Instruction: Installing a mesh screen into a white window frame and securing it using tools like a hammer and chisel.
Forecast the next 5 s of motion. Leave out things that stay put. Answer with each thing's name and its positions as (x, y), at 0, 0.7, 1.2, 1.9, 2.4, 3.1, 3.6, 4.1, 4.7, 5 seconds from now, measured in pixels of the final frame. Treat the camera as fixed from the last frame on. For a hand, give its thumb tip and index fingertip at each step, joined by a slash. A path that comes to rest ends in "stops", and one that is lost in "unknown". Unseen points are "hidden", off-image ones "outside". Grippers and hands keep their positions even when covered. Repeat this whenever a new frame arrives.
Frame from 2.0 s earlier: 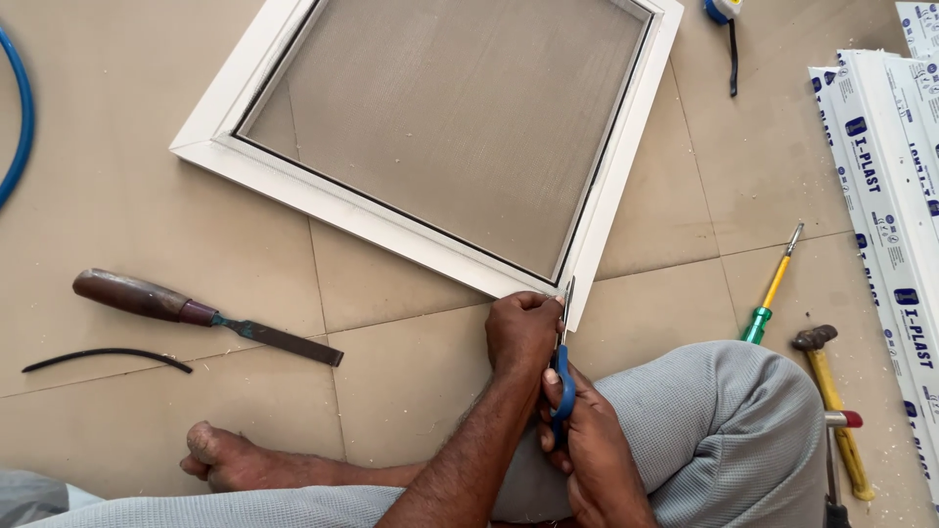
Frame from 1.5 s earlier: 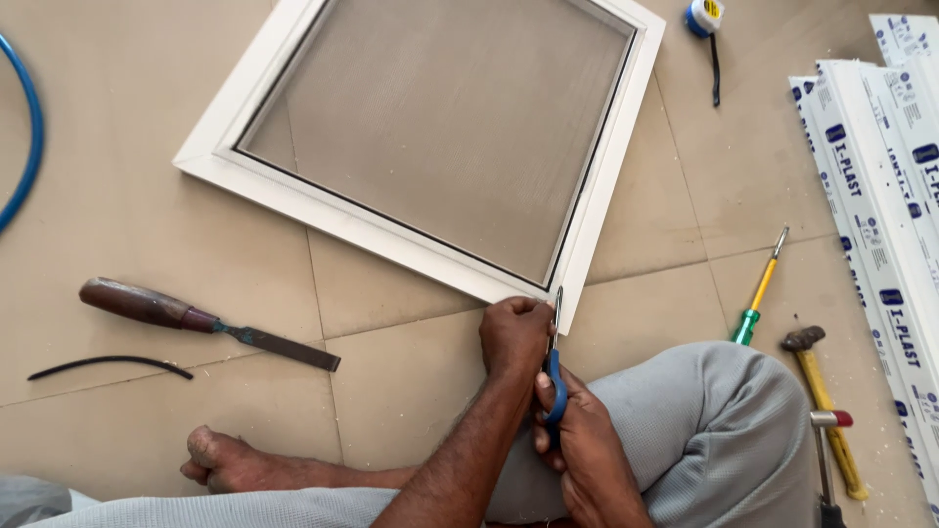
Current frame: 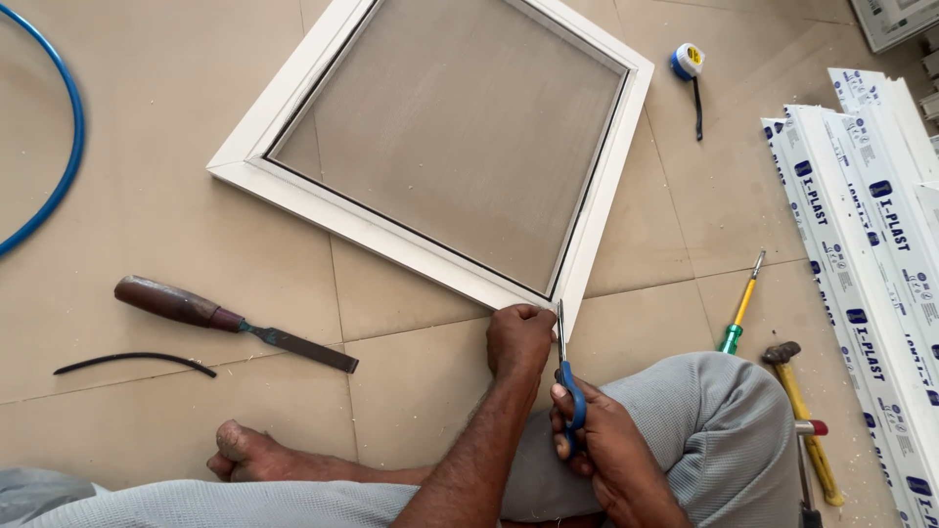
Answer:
blue-handled scissors: (565, 375) (566, 378) (564, 375) (561, 371) (558, 373) (556, 374) (557, 379) (555, 387) (760, 487) (767, 494)
left hand: (549, 316)/(552, 324) (548, 315)/(551, 324) (546, 317)/(549, 325) (545, 316)/(543, 320) (545, 315)/(541, 320) (545, 314)/(541, 319) (546, 317)/(542, 321) (547, 320)/(541, 323) (471, 324)/(469, 328) (470, 342)/(461, 349)
right hand: (555, 384)/(550, 394) (556, 385)/(548, 394) (556, 385)/(549, 394) (553, 378)/(543, 381) (546, 384)/(539, 383) (548, 386)/(541, 379) (555, 388)/(542, 386) (557, 402)/(553, 385) (777, 522)/(789, 492) (830, 527)/(842, 515)

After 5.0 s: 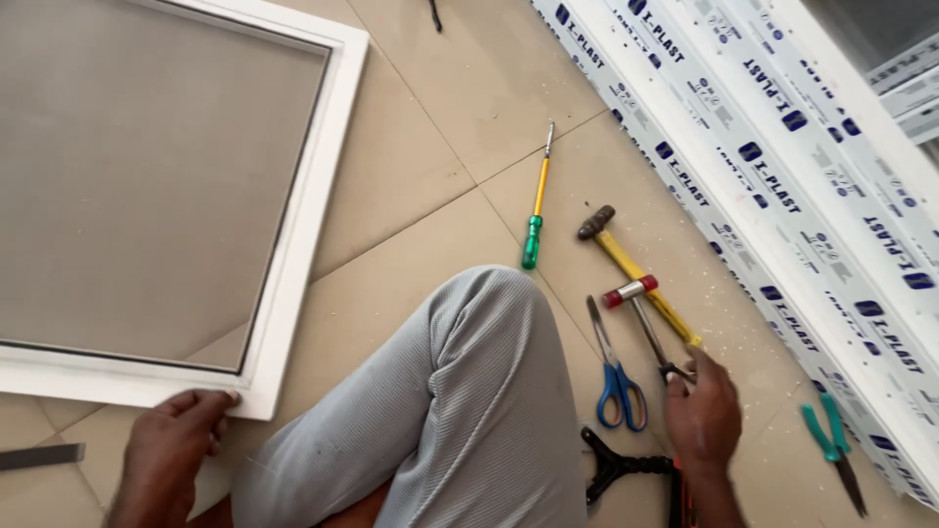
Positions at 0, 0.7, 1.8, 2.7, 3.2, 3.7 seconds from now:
wooden-handled chisel: (32, 458) (32, 458) (174, 400) (198, 387) (235, 403) (228, 408)
red-tipped mallet: (659, 355) hidden (385, 382) (372, 390) stops
left hand: (225, 399)/(228, 407) outside (25, 464)/outside (84, 442)/outside (122, 454)/(35, 477) (122, 458)/(35, 486)
right hand: (671, 378)/(682, 359) (98, 510)/(113, 468) (362, 429)/(377, 383) (347, 437)/(360, 387) stops

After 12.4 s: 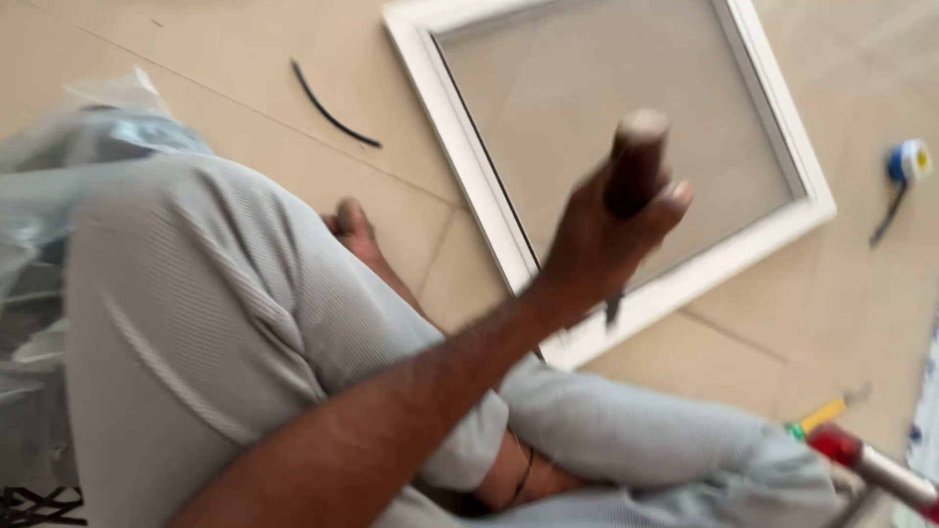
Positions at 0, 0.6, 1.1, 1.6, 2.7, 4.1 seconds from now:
wooden-handled chisel: (627, 213) (580, 348) (593, 364) (612, 345) (581, 345) (421, 152)
red-tipped mallet: hidden (713, 492) (746, 504) (745, 500) (720, 493) (616, 447)
left hand: (681, 202)/(655, 211) (606, 386)/(608, 379) (614, 391)/(605, 377) (635, 372)/(625, 351) (606, 365)/(605, 336) (413, 95)/(364, 85)

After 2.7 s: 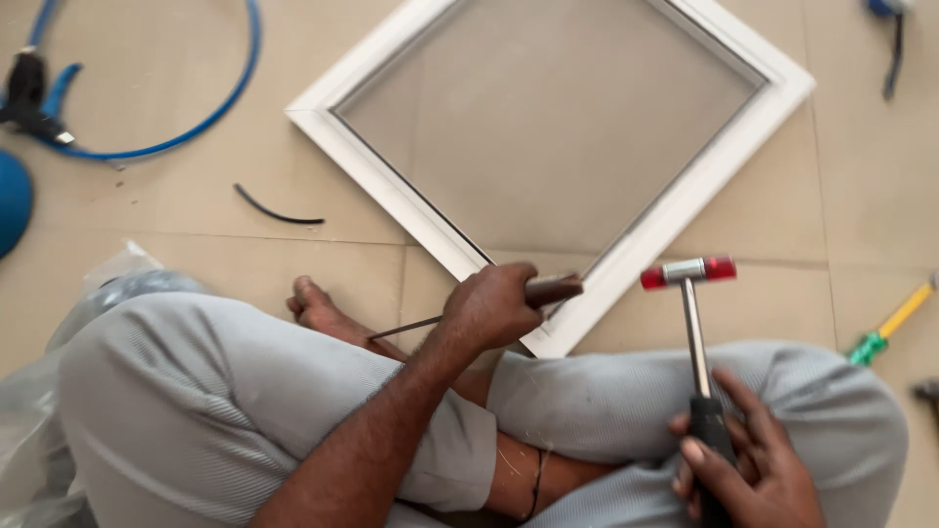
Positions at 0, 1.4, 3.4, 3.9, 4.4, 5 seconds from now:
wooden-handled chisel: (477, 311) (289, 195) (287, 210) stops
red-tipped mallet: (703, 389) (619, 374) hidden hidden (526, 229) (469, 209)
left hand: (530, 313)/(526, 284) (252, 151)/(212, 163) (428, 149)/(383, 142) (450, 182)/(414, 169) (451, 209)/(400, 192) (453, 230)/(397, 205)
right hand: (694, 448)/(723, 376) (647, 437)/(637, 368) unknown

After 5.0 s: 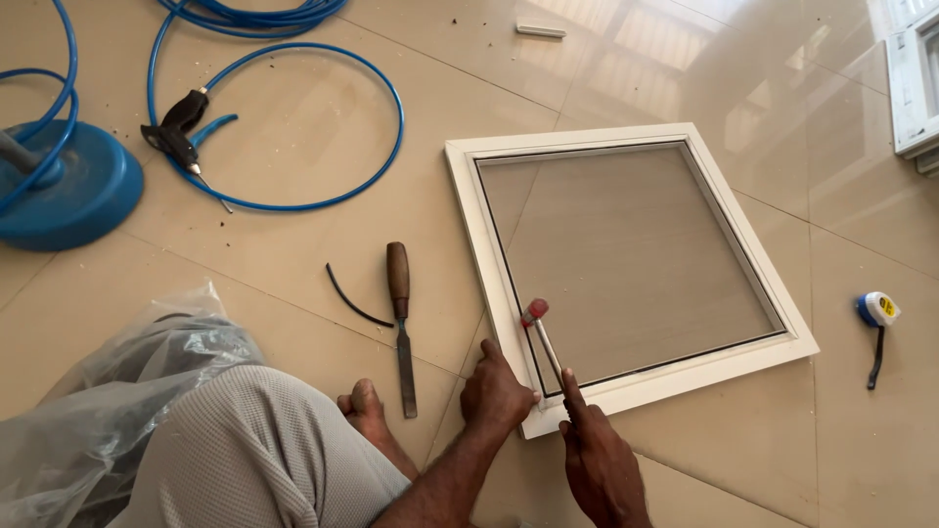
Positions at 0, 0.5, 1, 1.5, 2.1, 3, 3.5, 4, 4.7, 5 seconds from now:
red-tipped mallet: (563, 384) (574, 427) (598, 454) (561, 386) (503, 230) (556, 376) (603, 431) (642, 478) (714, 518) (748, 507)
left hand: (538, 397)/(491, 356) (537, 380)/(498, 360) (524, 387)/(492, 354) (526, 400)/(490, 355) (529, 410)/(490, 358) (527, 401)/(496, 364) (534, 373)/(508, 380) (527, 360)/(506, 355) (540, 352)/(512, 344) (529, 350)/(500, 340)
right hand: (567, 429)/(573, 370) (581, 480)/(583, 420) (606, 506)/(604, 437) (568, 432)/(568, 371) (508, 257)/(508, 210) (564, 421)/(570, 360) unknown

